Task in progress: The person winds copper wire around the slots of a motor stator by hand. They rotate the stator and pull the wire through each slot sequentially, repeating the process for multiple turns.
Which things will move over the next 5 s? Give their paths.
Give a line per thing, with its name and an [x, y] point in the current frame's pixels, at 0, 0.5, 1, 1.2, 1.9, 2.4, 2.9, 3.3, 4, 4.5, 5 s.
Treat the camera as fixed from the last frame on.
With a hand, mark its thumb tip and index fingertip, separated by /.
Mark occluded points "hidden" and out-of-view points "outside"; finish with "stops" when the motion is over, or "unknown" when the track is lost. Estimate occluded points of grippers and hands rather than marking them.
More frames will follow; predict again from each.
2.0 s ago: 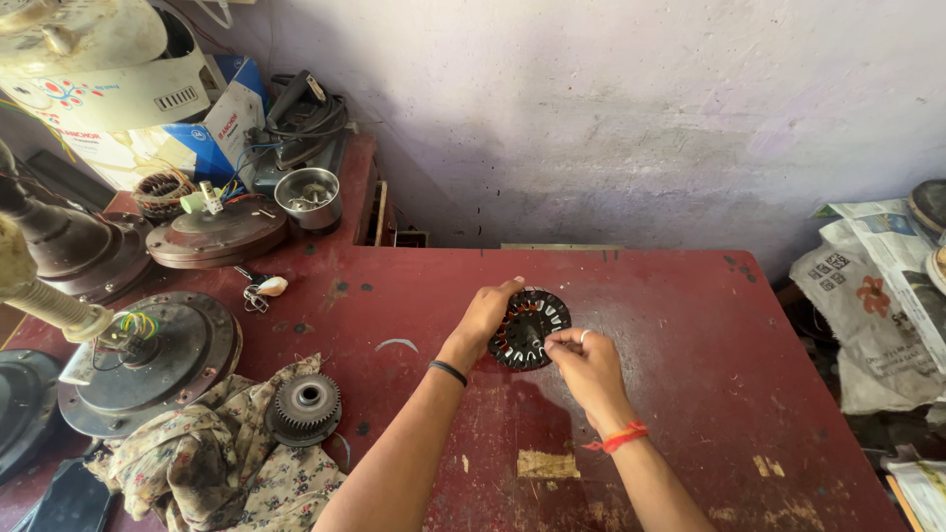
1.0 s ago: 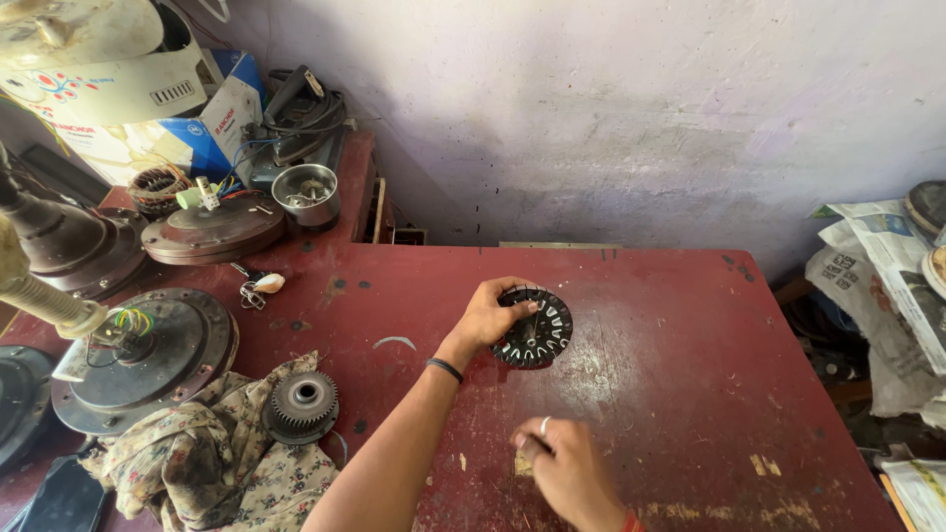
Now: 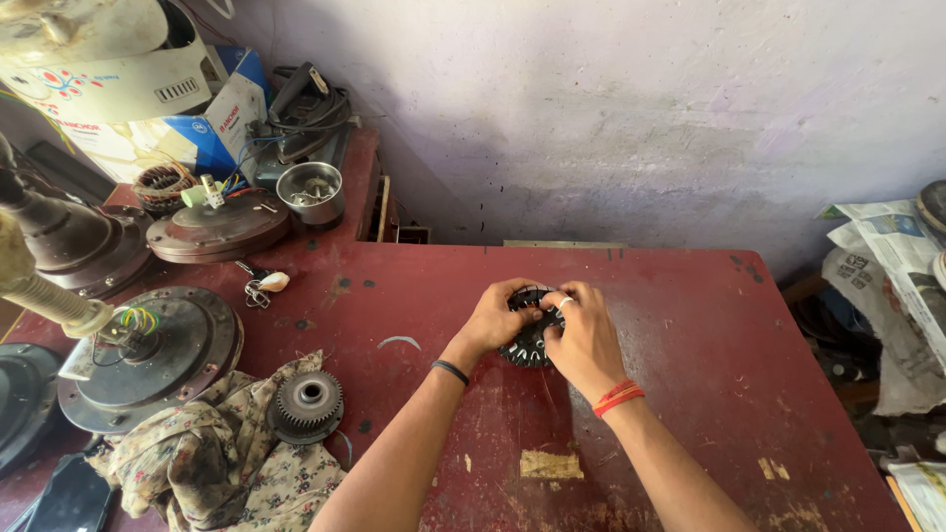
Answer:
thin copper wire: [545, 387] [567, 321] [548, 325] hidden hidden hidden hidden hidden [565, 320] [566, 409] [569, 434]
left hand: [541, 315]/[542, 294] [535, 302]/[535, 299] [544, 307]/[541, 287] [549, 310]/[544, 286] [552, 319]/[551, 300] [547, 319]/[554, 307] [551, 329]/[545, 316] [559, 335]/[550, 320] [545, 318]/[543, 295] [523, 314]/[535, 295] [514, 299]/[531, 298]
right hand: [555, 328]/[549, 307] [567, 327]/[564, 319] [556, 326]/[549, 332] [543, 347]/[540, 361] [521, 392]/[531, 400] [538, 342]/[551, 354] [549, 349]/[546, 353] [557, 304]/[559, 300] [571, 317]/[570, 315] [551, 315]/[554, 315] [551, 321]/[549, 319]

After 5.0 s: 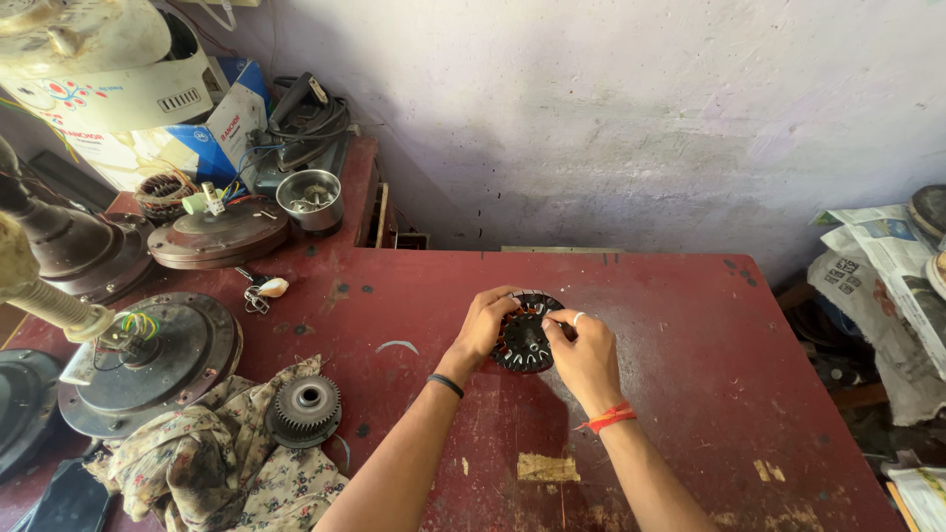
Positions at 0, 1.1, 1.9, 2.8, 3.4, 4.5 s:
thin copper wire: [566, 436] hidden hidden hidden hidden [514, 434]
right hand: [548, 323]/[547, 321] [510, 483]/[505, 489] [552, 307]/[546, 297] [543, 301]/[539, 306] [541, 309]/[535, 308] [540, 307]/[546, 296]

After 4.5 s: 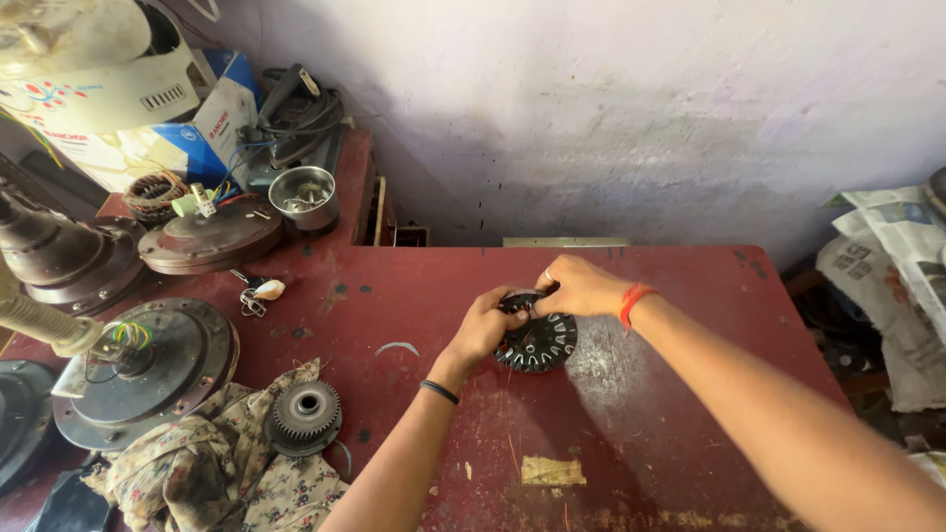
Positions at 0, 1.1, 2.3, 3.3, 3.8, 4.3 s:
thin copper wire: [513, 443] [561, 416] hidden [557, 286] [566, 463] [552, 357]
left hand: [524, 314]/[529, 298] [533, 314]/[532, 303] [544, 341]/[552, 328] [527, 314]/[546, 291] [546, 266]/[549, 301] [543, 287]/[538, 298]
right hand: [538, 310]/[544, 297] [548, 300]/[547, 298] [572, 428]/[548, 412] [561, 309]/[567, 302] [562, 330]/[553, 338] [552, 356]/[545, 368]

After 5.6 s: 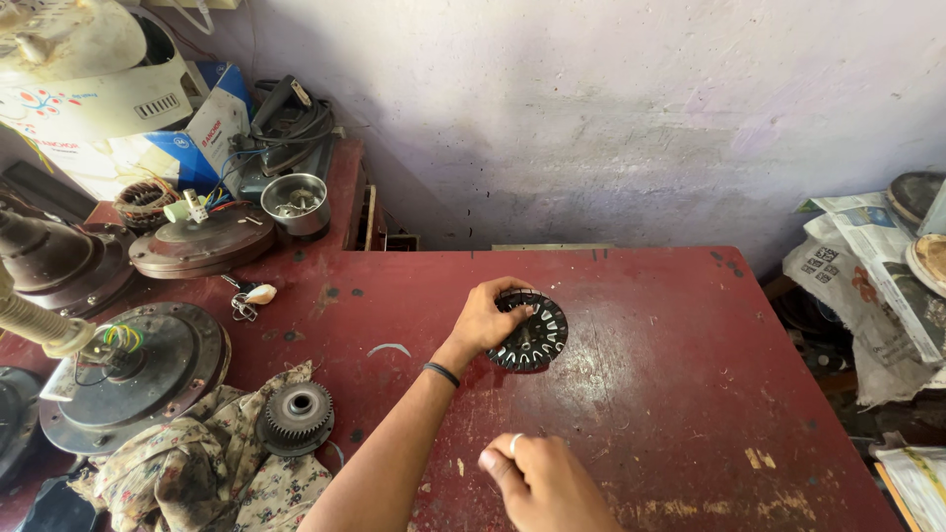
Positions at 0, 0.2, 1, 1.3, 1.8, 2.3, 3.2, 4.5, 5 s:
thin copper wire: hidden hidden hidden hidden hidden [637, 459] [552, 294] [508, 366] [510, 421]
right hand: [486, 458]/[489, 468] [504, 460]/[499, 441] [519, 340]/[529, 358] [494, 344]/[506, 353] [531, 326]/[536, 329] [550, 295]/[554, 293] [552, 291]/[557, 291] [525, 376]/[518, 409] [504, 473]/[516, 478]

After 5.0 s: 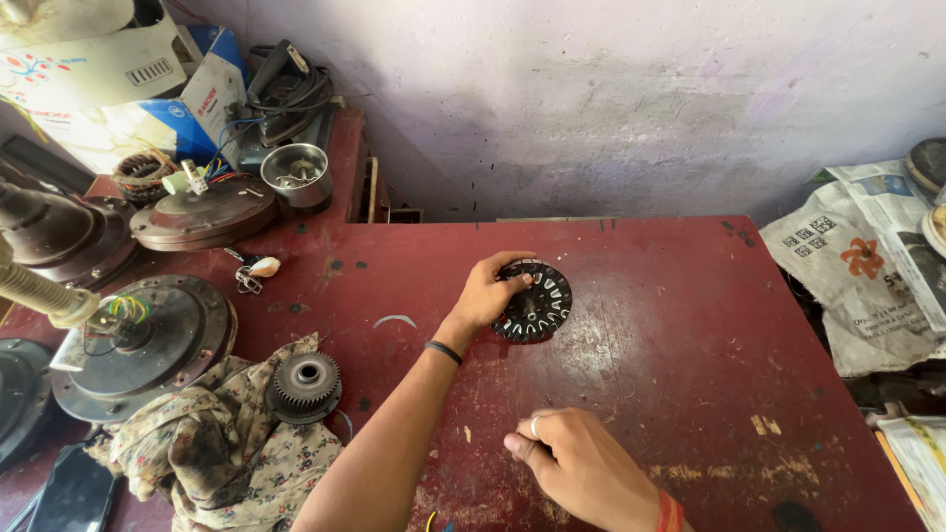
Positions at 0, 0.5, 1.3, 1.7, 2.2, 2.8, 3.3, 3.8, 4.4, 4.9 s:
black slotted motor stator: [531, 301] [527, 304] [534, 307] [530, 307] [530, 311] [532, 316] [510, 296] [504, 297] stops
left hand: [527, 279]/[531, 260] [524, 282]/[531, 267] [535, 287]/[535, 267] [524, 286]/[535, 271] [529, 294]/[536, 280] [531, 292]/[535, 269] [513, 261]/[520, 263] [509, 261]/[512, 268] [501, 260]/[502, 273] [494, 259]/[495, 274]
right hand: [509, 442]/[520, 447] [506, 406]/[517, 433] [475, 480]/[502, 484] [550, 382]/[552, 378] [546, 294]/[547, 287] [545, 301]/[552, 296] [513, 323]/[523, 290] [532, 279]/[522, 285] [520, 267]/[514, 278] [519, 278]/[514, 281]

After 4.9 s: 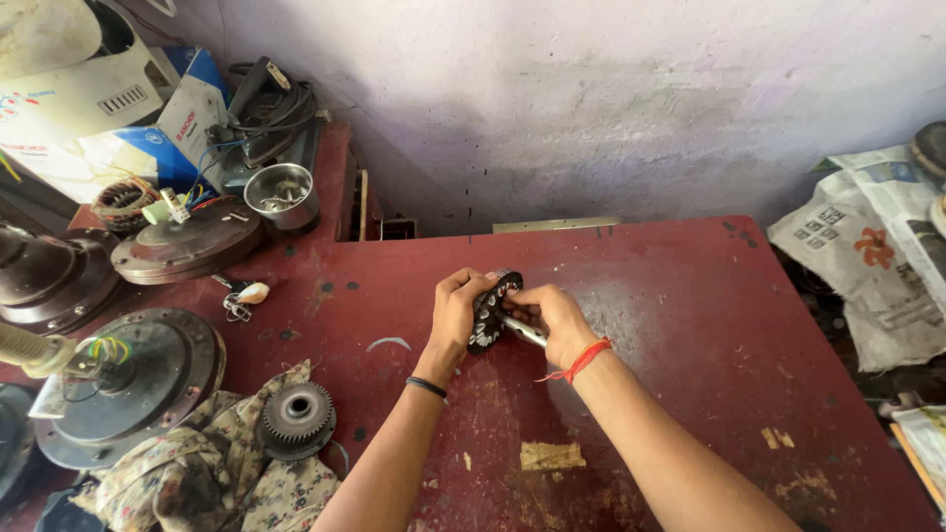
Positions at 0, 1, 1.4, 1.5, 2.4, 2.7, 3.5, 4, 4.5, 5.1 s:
black slotted motor stator: [494, 312] [506, 313] [529, 311] [527, 310] [536, 299] [549, 314] stops
thin copper wire: hidden hidden hidden hidden hidden [559, 295] [581, 409] [586, 454] [575, 433] [564, 317]
left hand: [487, 275]/[489, 290] [520, 269]/[512, 263] [507, 279]/[500, 278] [507, 282]/[501, 279] [532, 295]/[516, 270] [558, 314]/[548, 289] [559, 322]/[561, 294] [558, 315]/[562, 290] [552, 308]/[558, 281] [541, 307]/[553, 279]
right hand: [515, 291]/[510, 294] [500, 334]/[510, 315] [552, 311]/[559, 289] [555, 306]/[564, 285] [533, 335]/[530, 335] [561, 290]/[564, 285] [574, 283]/[578, 281] [574, 307]/[578, 295] [575, 302]/[577, 298] [562, 314]/[567, 304]

